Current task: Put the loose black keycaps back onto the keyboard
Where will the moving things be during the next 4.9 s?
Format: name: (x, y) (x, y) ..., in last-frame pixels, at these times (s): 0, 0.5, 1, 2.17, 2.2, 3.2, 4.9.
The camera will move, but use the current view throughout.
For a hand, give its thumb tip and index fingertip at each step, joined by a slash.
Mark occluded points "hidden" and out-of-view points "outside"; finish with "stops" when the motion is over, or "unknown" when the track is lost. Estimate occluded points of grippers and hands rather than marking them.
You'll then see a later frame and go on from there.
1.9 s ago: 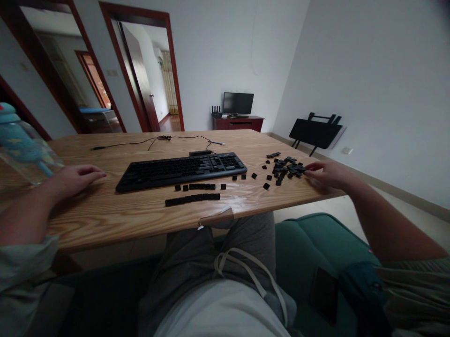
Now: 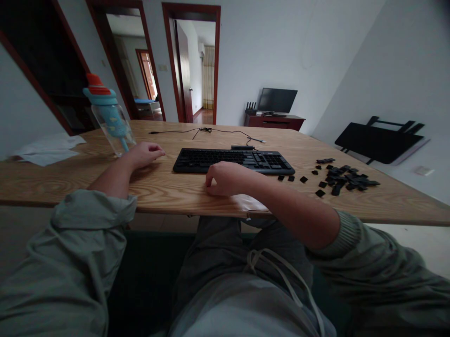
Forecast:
left hand: (165, 153)/(162, 156) (165, 152)/(163, 156) (165, 148)/(163, 150) (215, 189)/(212, 189) (214, 189)/(211, 189) (208, 189)/(203, 189) (147, 146)/(144, 146)
right hand: (210, 190)/(208, 190) (293, 116)/(288, 116) (383, 179)/(379, 178) (360, 229)/(347, 223) (365, 234)/(352, 228) (295, 251)/(286, 251) (375, 181)/(365, 174)

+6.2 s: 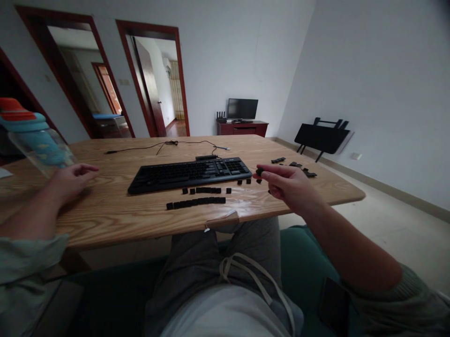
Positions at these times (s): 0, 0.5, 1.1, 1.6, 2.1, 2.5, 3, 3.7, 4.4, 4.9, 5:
black keycap: (259, 171) (252, 171) (271, 192) (268, 195) (224, 163) (224, 165) (223, 164) hidden hidden (223, 164) (222, 165)
left hand: (99, 172)/(97, 173) (100, 174)/(97, 173) (106, 174)/(105, 174) stops
right hand: (261, 173)/(254, 167) (253, 173)/(252, 170) (274, 196)/(270, 197) (270, 199)/(264, 197) (222, 164)/(221, 165) (225, 166)/(223, 167) (225, 167)/(224, 168) (226, 166)/(224, 166) (226, 167)/(222, 165) (226, 167)/(221, 168) (226, 167)/(221, 169)

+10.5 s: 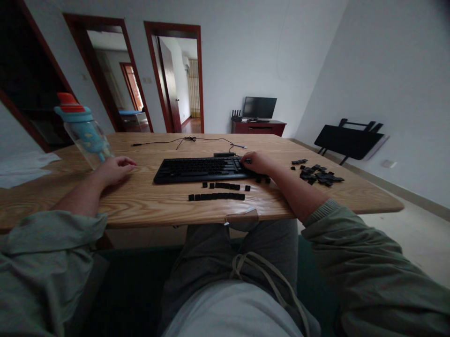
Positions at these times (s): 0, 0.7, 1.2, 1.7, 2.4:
black keycap: hidden (306, 196) (306, 196) (293, 194) (288, 194)
right hand: (245, 165)/(239, 164) (295, 128)/(285, 123) (316, 199)/(306, 192) (295, 199)/(293, 197) (331, 183)/(323, 181)

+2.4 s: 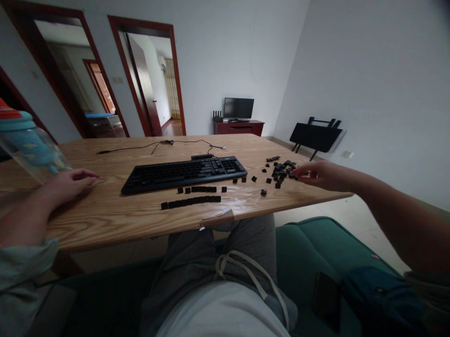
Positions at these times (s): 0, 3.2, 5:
black smartphone: (326, 298) (326, 298) (287, 252)
right hand: (298, 178)/(292, 176) (274, 179)/(275, 179) (287, 268)/(289, 249)

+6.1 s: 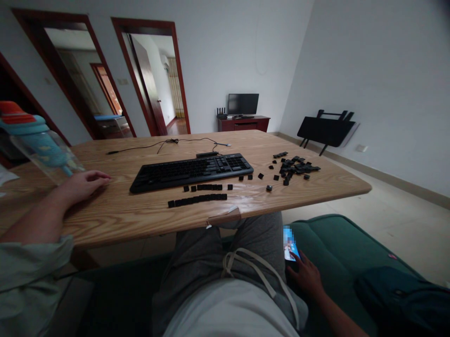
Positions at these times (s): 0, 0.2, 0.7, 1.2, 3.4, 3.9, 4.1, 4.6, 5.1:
black smartphone: (290, 245) (291, 245) (289, 245) (290, 243) (288, 240) (295, 249) (320, 273) (324, 276) (330, 281)
right hand: (290, 267)/(293, 254) (291, 261)/(295, 250) (286, 253)/(286, 241) (288, 254)/(286, 245) (281, 243)/(294, 235) (290, 250)/(302, 240) (316, 270)/(323, 259) (289, 225)/(294, 213) (256, 243)/(255, 232)

